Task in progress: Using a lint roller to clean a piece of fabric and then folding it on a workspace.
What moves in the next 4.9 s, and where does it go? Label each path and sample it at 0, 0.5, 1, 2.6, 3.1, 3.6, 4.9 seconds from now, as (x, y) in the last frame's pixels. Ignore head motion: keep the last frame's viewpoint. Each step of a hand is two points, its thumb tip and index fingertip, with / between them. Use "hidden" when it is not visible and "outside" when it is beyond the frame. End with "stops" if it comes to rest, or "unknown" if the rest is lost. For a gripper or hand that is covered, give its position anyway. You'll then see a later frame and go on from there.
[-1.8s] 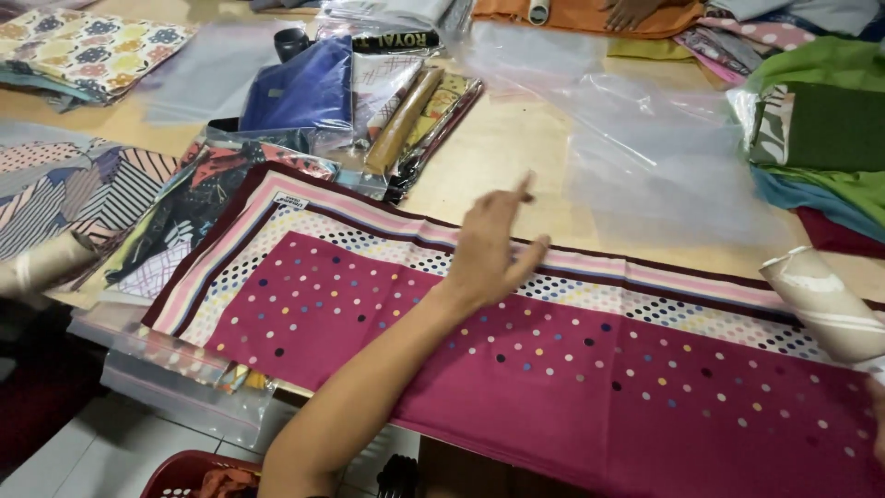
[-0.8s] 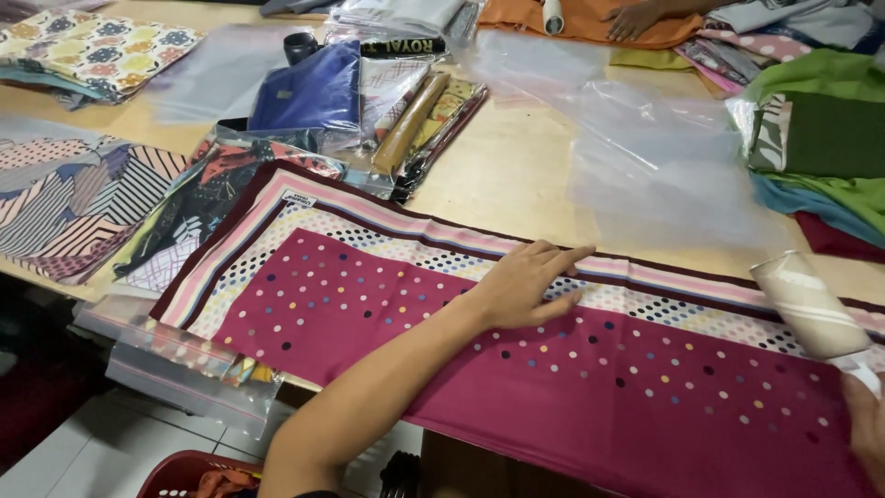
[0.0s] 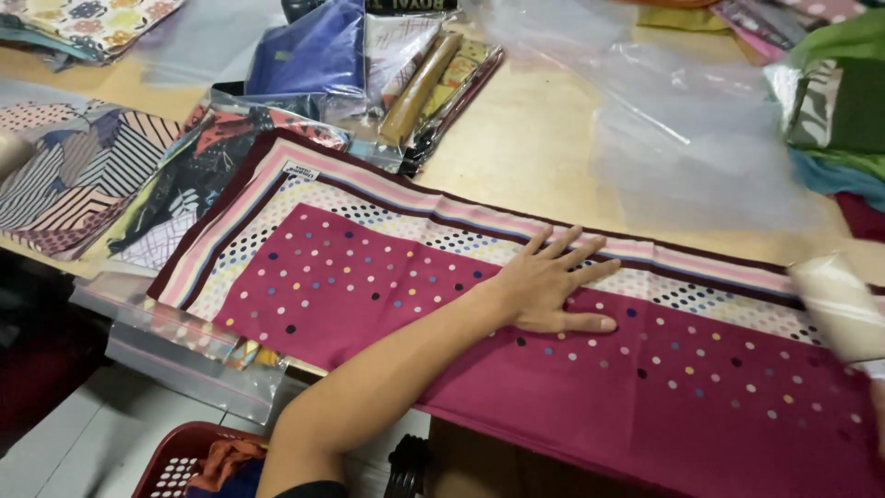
lint roller with white handle: hidden outside outside hidden (739, 365) (293, 310) (287, 186)
left hand: (610, 331)/(617, 264) (606, 336)/(625, 256) (614, 343)/(631, 263) (636, 290)/(622, 258) (655, 488)/(639, 457) (268, 363)/(238, 379) (265, 237)/(253, 240)

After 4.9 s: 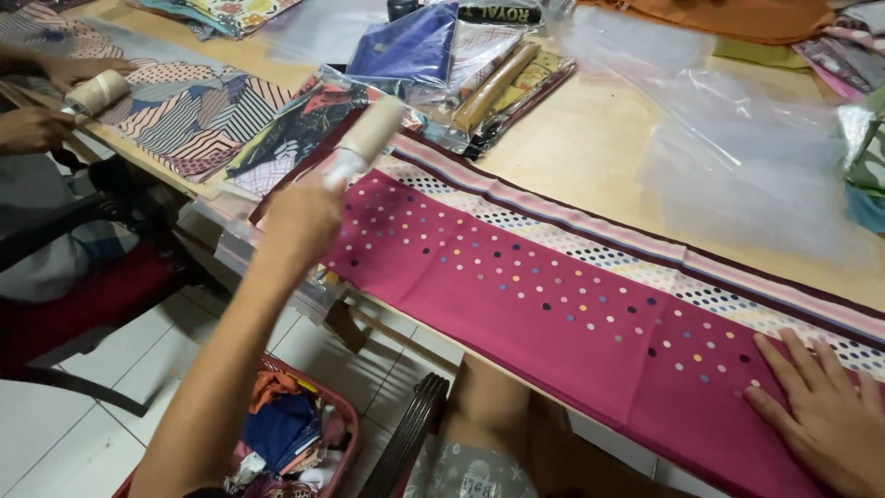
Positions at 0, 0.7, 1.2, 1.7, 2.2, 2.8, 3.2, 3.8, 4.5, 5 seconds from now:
lint roller with white handle: (361, 145) (388, 134) (292, 136) (423, 212) (581, 264) (638, 255) outside outside (672, 416) (688, 416)
left hand: (337, 185)/(325, 189) (366, 163)/(346, 177) (287, 163)/(275, 187) (391, 265)/(425, 292) (540, 371)/(510, 366) (456, 203)/(438, 166) (458, 210)/(438, 171) (448, 202)/(430, 167) (451, 210)/(434, 173) (440, 196)/(425, 165)
right hand: (747, 395)/(768, 341) (754, 394)/(768, 341) (751, 389)/(767, 338) (709, 362)/(726, 318) (577, 294)/(560, 317) (645, 308)/(664, 308) outside outside (693, 494)/(726, 488) unknown

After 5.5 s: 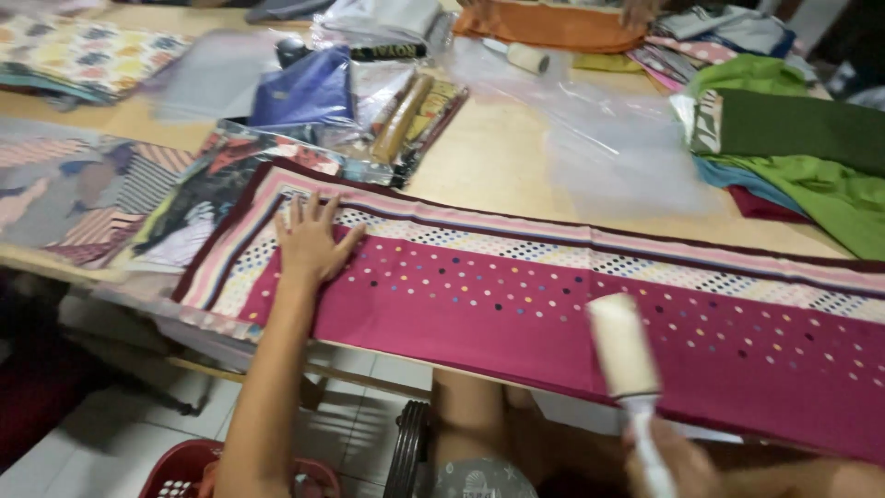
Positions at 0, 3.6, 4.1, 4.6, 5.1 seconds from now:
lint roller with white handle: (629, 371) (262, 200) (268, 195) (315, 199) (398, 231)
left hand: (363, 227)/(338, 194) (247, 235)/(224, 251) (257, 228)/(232, 248) (297, 221)/(271, 250) (367, 265)/(344, 281)
right hand: (659, 433)/(631, 439) (656, 406)/(657, 384) (642, 449)/(658, 374) (651, 456)/(663, 379) (658, 456)/(668, 381)

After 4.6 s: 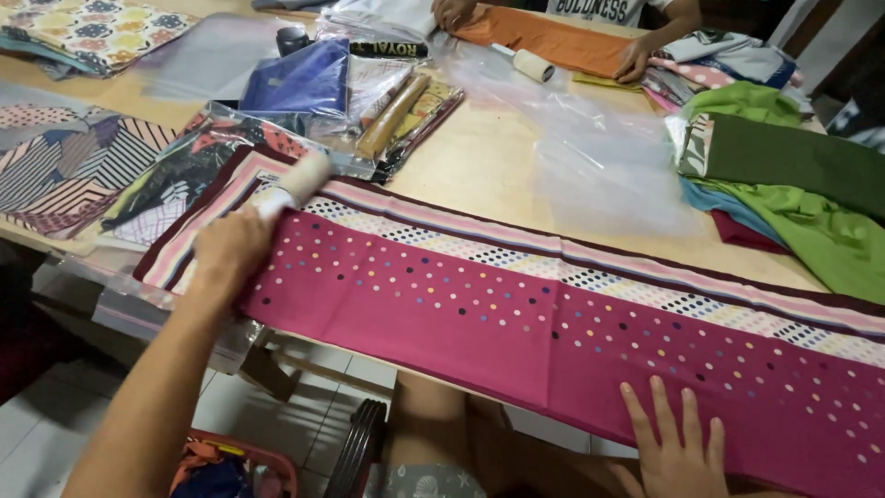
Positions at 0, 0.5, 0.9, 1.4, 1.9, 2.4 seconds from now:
lint roller with white handle: (293, 187) (374, 225) (204, 181) (379, 243) (385, 223) (740, 309)
left hand: (272, 208)/(245, 235) (340, 257)/(315, 272) (202, 212)/(187, 237) (364, 309)/(383, 323) (328, 248)/(317, 255) (341, 251)/(319, 219)
right hand: (610, 467)/(626, 392) (616, 468)/(630, 395) (613, 466)/(629, 392) (497, 397)/(501, 356) (390, 266)/(409, 286) (753, 371)/(774, 393)

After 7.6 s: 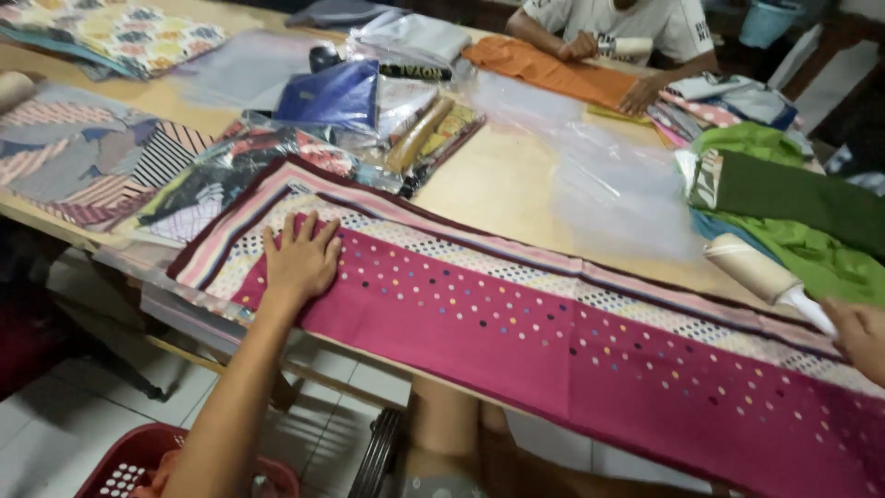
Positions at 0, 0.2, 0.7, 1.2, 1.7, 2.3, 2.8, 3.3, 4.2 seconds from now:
lint roller with white handle: (765, 278) (725, 308) (715, 293) (843, 256) (690, 274) (612, 325) (345, 298) (352, 242) (339, 213)
left hand: (336, 240)/(332, 219) (339, 249)/(335, 227) (330, 251)/(323, 227) (339, 242)/(328, 217) (368, 214)/(347, 205) (556, 376)/(543, 357) (322, 352)/(300, 360) (336, 293)/(318, 302) (323, 254)/(291, 266)
right hand: (829, 301)/(821, 330) (754, 333)/(770, 350) (743, 328)/(768, 334) (830, 304)/(849, 312) (699, 313)/(681, 333) (605, 380)/(565, 362) (620, 356)/(627, 308) stops

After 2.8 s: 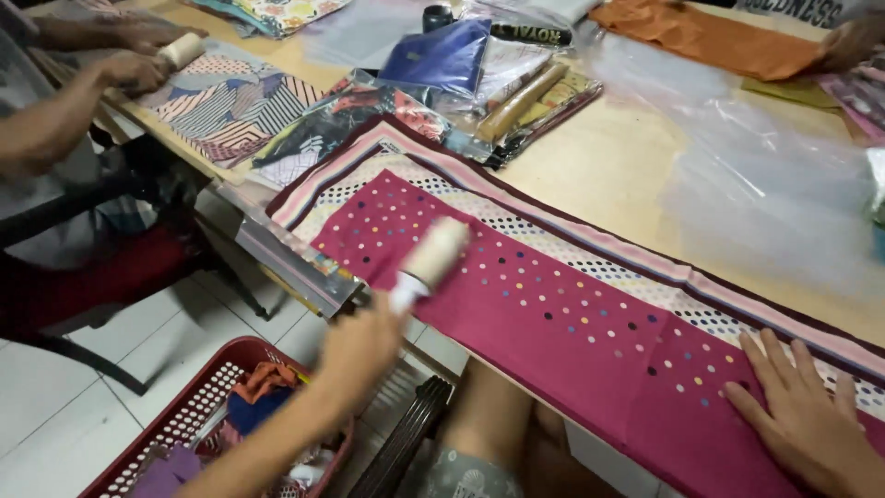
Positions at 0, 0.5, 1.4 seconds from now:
lint roller with white handle: (429, 264) (445, 210) (437, 180)
left hand: (399, 312)/(379, 315) (421, 258)/(404, 264) (415, 218)/(385, 226)

